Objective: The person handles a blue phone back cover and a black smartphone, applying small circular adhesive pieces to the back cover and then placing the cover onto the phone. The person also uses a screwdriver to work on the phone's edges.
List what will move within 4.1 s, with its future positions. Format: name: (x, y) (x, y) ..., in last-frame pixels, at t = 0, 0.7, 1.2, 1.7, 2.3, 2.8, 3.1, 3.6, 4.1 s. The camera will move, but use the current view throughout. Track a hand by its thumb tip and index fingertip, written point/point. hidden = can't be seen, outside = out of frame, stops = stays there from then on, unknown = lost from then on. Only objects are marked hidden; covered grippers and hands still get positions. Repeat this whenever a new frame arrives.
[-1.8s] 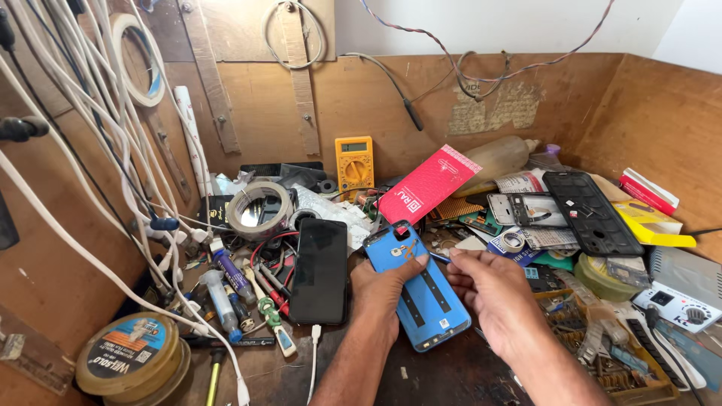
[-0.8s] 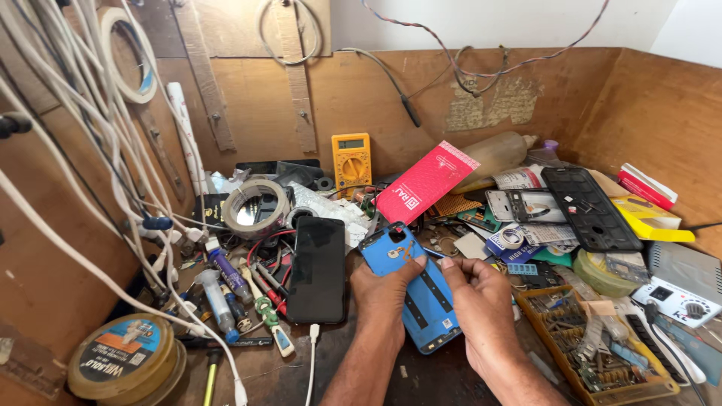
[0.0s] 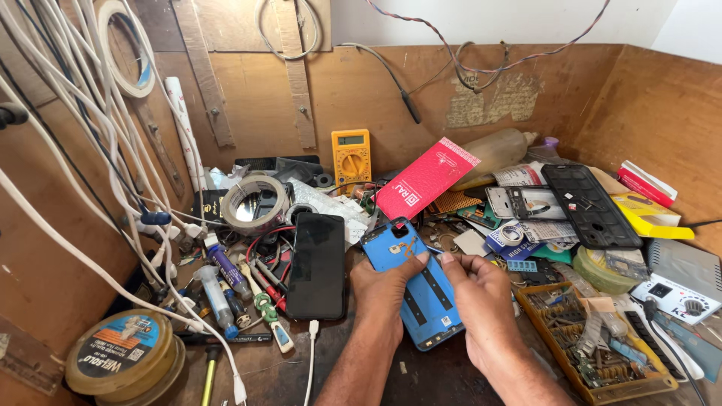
right hand: (448, 257)/(442, 265) (447, 245)/(438, 253) (445, 247)/(436, 256) (443, 244)/(434, 254) (462, 251)/(456, 238) (451, 264)/(445, 256) (456, 268)/(453, 254) (437, 269)/(440, 251) (447, 276)/(446, 258)

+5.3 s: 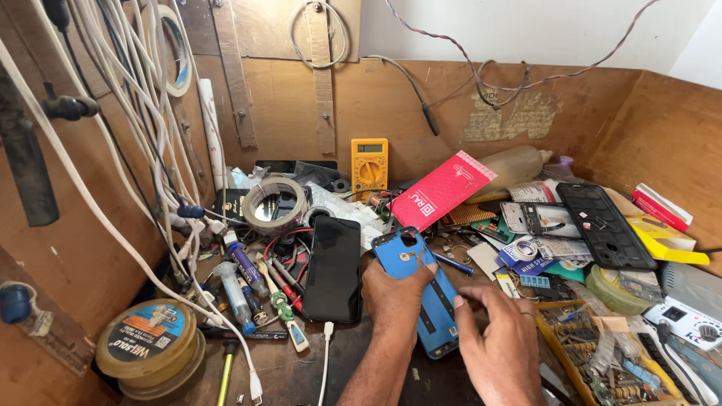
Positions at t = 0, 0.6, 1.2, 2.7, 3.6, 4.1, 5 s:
phone with blue back cover: (422, 292) (410, 299) (406, 294) (374, 279) stops
small white tape roll: (526, 248) (526, 248) (526, 248) (414, 256) (404, 242) (405, 244) (408, 247)
left hand: (433, 267)/(412, 262) (413, 249)/(381, 245) (397, 248)/(364, 242) (403, 259)/(403, 244) (398, 252)/(397, 238) (398, 256)/(399, 240) (391, 241)/(403, 234)
right hand: (458, 305)/(467, 300) (452, 307)/(464, 307) (438, 298)/(446, 299) (416, 257)/(413, 246) (412, 243)/(410, 239) stops

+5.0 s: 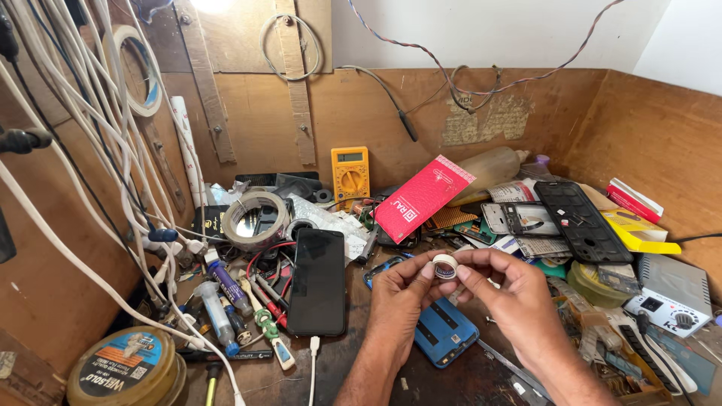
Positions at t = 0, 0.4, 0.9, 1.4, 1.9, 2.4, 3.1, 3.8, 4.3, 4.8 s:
small white tape roll: (444, 267) (445, 268) (447, 271) (450, 272) (446, 267) (445, 267) (453, 272) stops
left hand: (433, 265)/(444, 255) (434, 261)/(448, 254) (440, 263)/(451, 256) (444, 265)/(453, 258) (447, 271)/(442, 262) (448, 276)/(447, 264) (452, 278)/(446, 272) (459, 281)/(452, 276) stops
right hand: (462, 271)/(454, 261) (458, 275)/(451, 266) (461, 275)/(455, 269) (467, 270)/(459, 266) (461, 269)/(458, 263) (460, 267)/(460, 268) (469, 272)/(468, 273) (470, 277)/(470, 274) (473, 280)/(467, 274) (475, 282)/(481, 275)

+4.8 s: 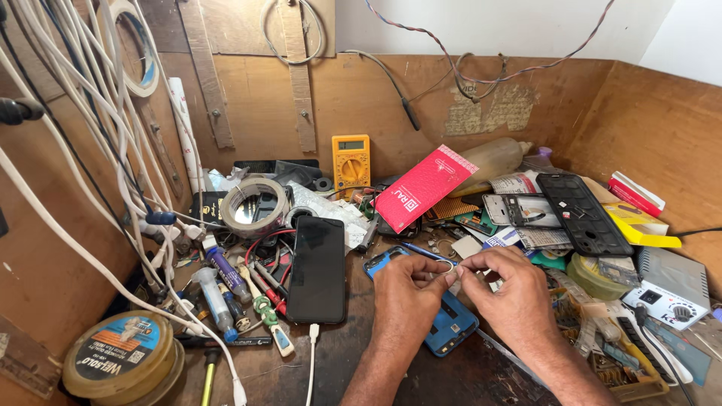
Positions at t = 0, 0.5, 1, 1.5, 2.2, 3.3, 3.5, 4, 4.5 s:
small white tape roll: (446, 267) (443, 265) (442, 258) (469, 252) (506, 244) stops
small adhesive tape piece: hidden hidden (510, 244) (565, 249) (499, 275) (486, 279) (489, 273) stops
left hand: (453, 273)/(444, 270) (451, 272)/(442, 270) (449, 268)/(440, 260) (502, 252)/(499, 215) (483, 278)/(472, 258) (475, 292)/(466, 251) (474, 293)/(469, 256) (473, 297)/(470, 258) (458, 280)/(450, 250)
right hand: (464, 273)/(470, 267) (460, 270)/(468, 265) (511, 249)/(501, 250) (583, 250)/(565, 256) (526, 271)/(503, 280) (500, 289)/(497, 271) (498, 294)/(497, 276) (499, 288)/(501, 278) (490, 285)/(497, 279)

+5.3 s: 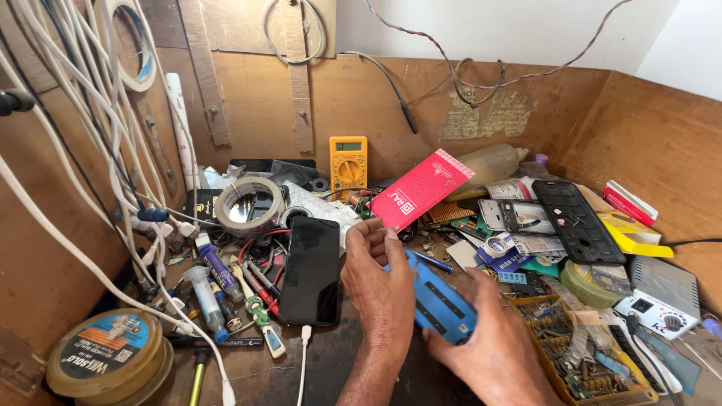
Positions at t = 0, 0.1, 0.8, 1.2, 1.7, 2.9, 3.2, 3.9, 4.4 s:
left hand: (392, 237)/(384, 228) (400, 236)/(382, 225) (418, 243)/(370, 229) (412, 247)/(391, 239) (416, 257)/(390, 243) (418, 258)/(385, 250) (418, 258)/(385, 250) (413, 249)/(391, 242) (413, 251)/(390, 243)
right hand: (429, 332)/(479, 263) (435, 328)/(488, 263) (439, 328)/(493, 263) (436, 340)/(482, 270) (435, 343)/(481, 271) (432, 342)/(475, 274) (430, 340)/(479, 273) (436, 243)/(435, 246) (429, 244)/(426, 251)

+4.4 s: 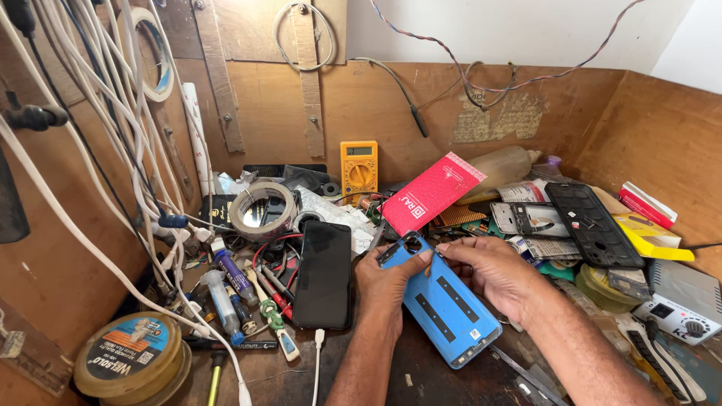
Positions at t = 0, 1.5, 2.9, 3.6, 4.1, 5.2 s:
right hand: (444, 247)/(441, 254) (447, 251)/(446, 256) (445, 248)/(447, 257) (443, 250)/(442, 259) (444, 252)/(438, 260) (454, 262)/(450, 249)

